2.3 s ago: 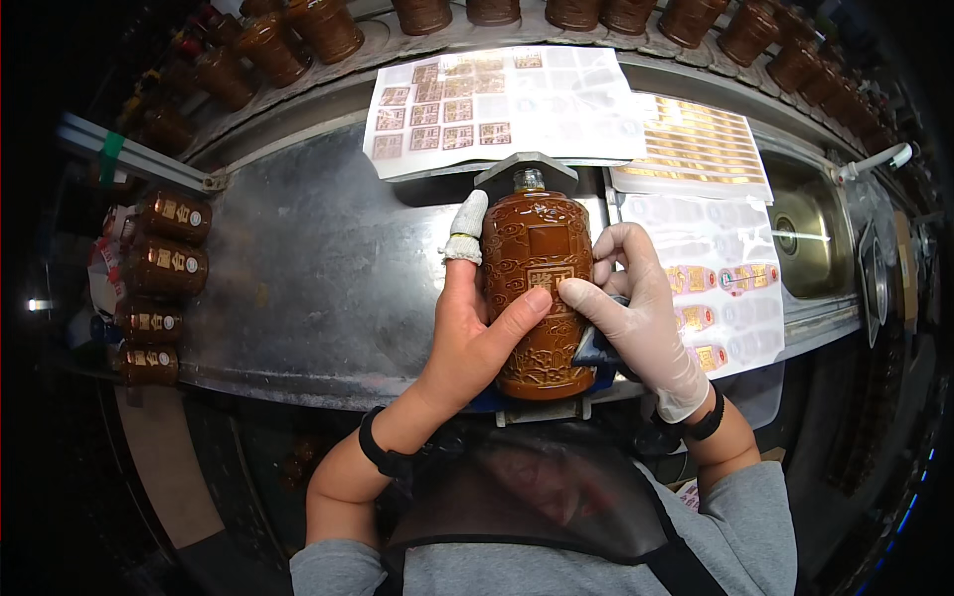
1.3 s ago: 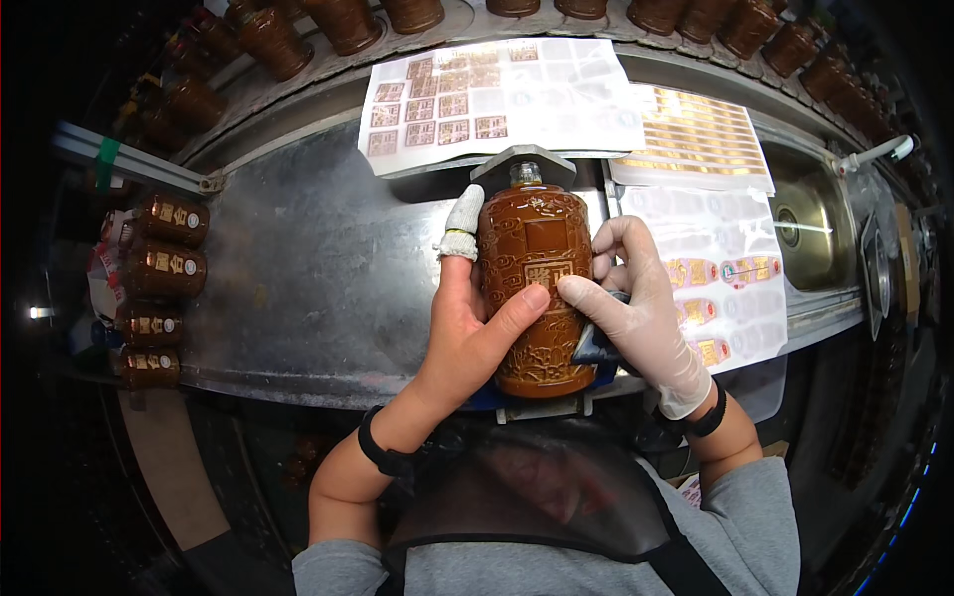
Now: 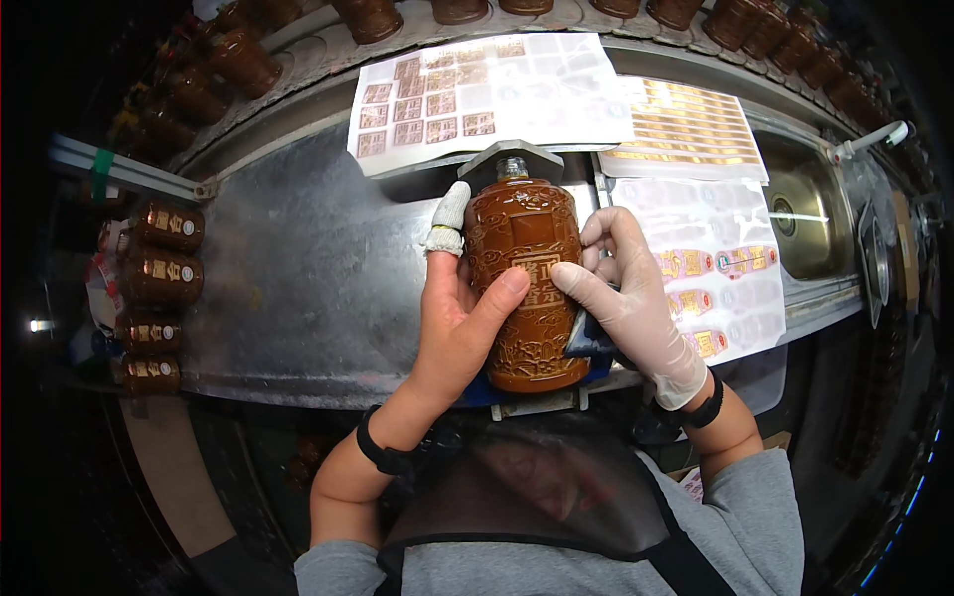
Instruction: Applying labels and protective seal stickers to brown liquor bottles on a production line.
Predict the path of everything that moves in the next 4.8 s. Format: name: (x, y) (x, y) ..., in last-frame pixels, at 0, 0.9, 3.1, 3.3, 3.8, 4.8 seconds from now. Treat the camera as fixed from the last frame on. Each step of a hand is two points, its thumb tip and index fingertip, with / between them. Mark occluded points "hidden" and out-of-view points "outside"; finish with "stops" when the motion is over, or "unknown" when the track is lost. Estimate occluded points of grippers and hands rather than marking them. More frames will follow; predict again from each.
dark blue squeegee: (589, 334) (629, 262) (567, 346) (556, 292) (564, 309) (726, 304)
left hand: (525, 272)/(467, 190) (527, 285)/(469, 193) (488, 347)/(480, 282) (480, 340)/(480, 290) (492, 345)/(481, 274) (566, 369)/(518, 260)
right hand: (555, 268)/(583, 247) (615, 257)/(626, 219) (593, 338)/(566, 330) (581, 316)/(549, 300) (587, 335)/(559, 315) (706, 259)/(724, 255)

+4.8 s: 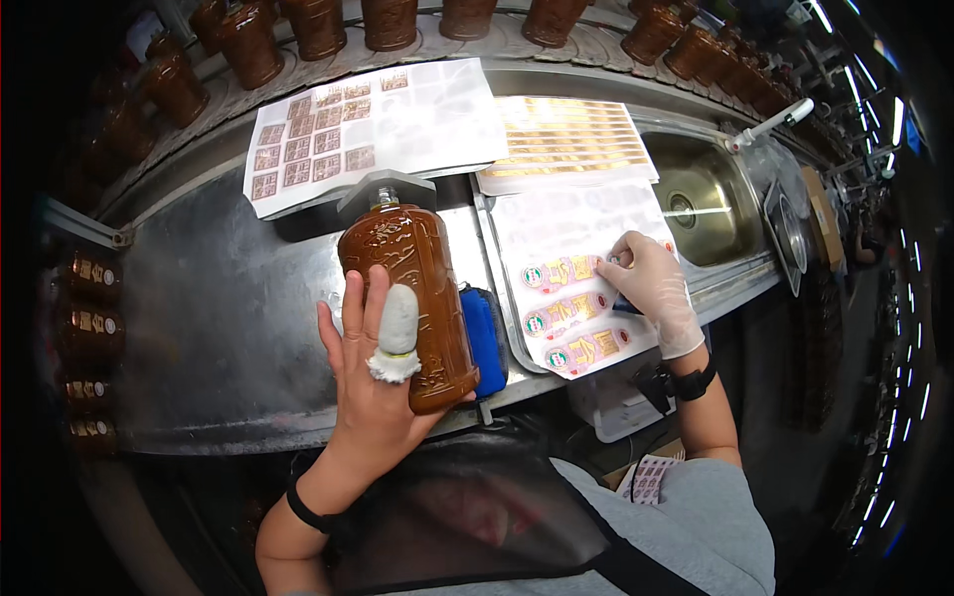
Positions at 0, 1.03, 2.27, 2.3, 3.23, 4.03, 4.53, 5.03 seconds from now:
dark blue squeegee: (626, 302) (686, 232) (658, 271) (635, 260) (493, 254) (480, 260) stops
long gold-lettered label: (562, 273) (646, 201) (485, 365) (467, 374) (391, 300) stops
left hand: (462, 387)/(388, 286) (436, 409)/(358, 303) (439, 383)/(358, 282) (432, 382)/(350, 282) (426, 353)/(366, 273) stops
right hand: (598, 262)/(617, 256) (672, 200)/(676, 207) (574, 319)/(586, 297) (547, 308)/(553, 282) (403, 219)/(415, 211) (400, 216)/(411, 215) stops

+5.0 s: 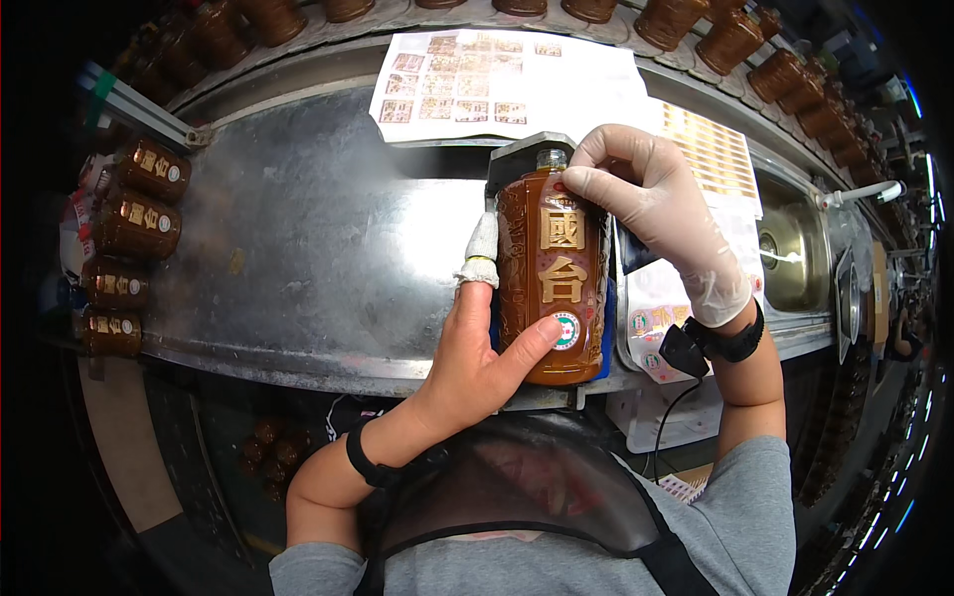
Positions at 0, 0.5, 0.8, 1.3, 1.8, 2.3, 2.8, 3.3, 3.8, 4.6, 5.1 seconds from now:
dark blue squeegee: (635, 247) (632, 248) (634, 249) (633, 252) (630, 253) (626, 258) hidden hidden hidden hidden (627, 290)
left hand: (553, 325)/(501, 230) (554, 328)/(498, 229) (559, 318)/(510, 227) (560, 317)/(514, 227) (557, 316)/(507, 225) (558, 318)/(514, 232) (526, 219)/(512, 172) unknown
right hand: (569, 179)/(577, 184) (568, 178)/(575, 182) (570, 178)/(575, 182) (570, 179)/(577, 185) (570, 181)/(577, 186) (574, 174)/(567, 174) (589, 202)/(590, 189) (567, 231)/(590, 193) (586, 207)/(588, 189) (582, 226)/(591, 189) (574, 258)/(598, 192)

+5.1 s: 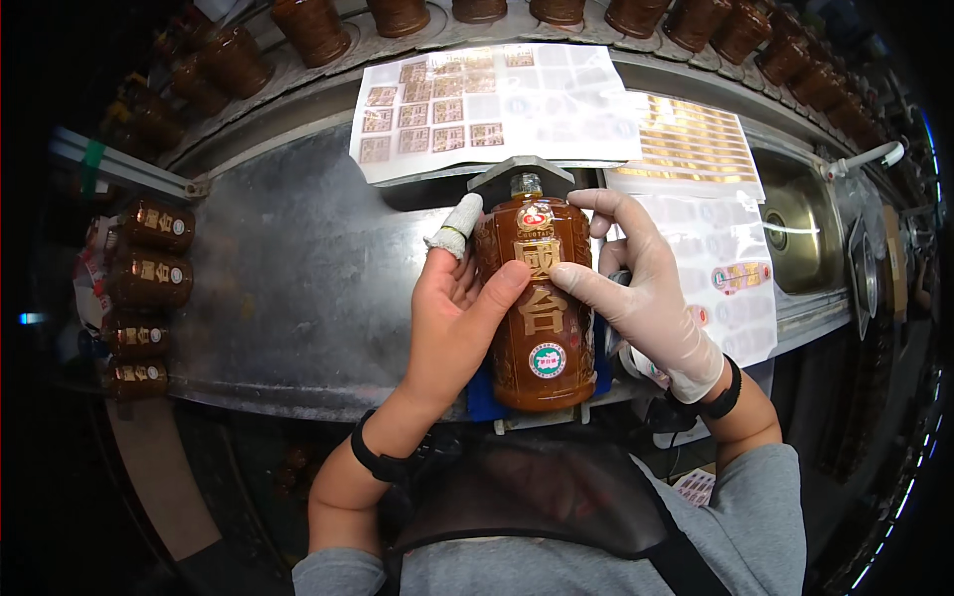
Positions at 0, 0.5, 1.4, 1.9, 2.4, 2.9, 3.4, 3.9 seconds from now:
dark blue squeegee: (616, 305) (618, 343) hidden hidden (614, 349) (626, 358) (648, 300) (611, 354)
left hand: (523, 266)/(477, 202) (545, 348)/(471, 244) (535, 298)/(468, 215) (550, 277)/(477, 204) (544, 308)/(479, 227) (560, 333)/(487, 239) (568, 323)/(478, 223) (576, 322)/(507, 248)
right hand: (556, 280)/(577, 207) (559, 345)/(597, 235) (575, 300)/(597, 228) (565, 288)/(595, 229) (560, 327)/(597, 231) (584, 301)/(598, 236) (665, 236)/(625, 251) (596, 294)/(595, 286)

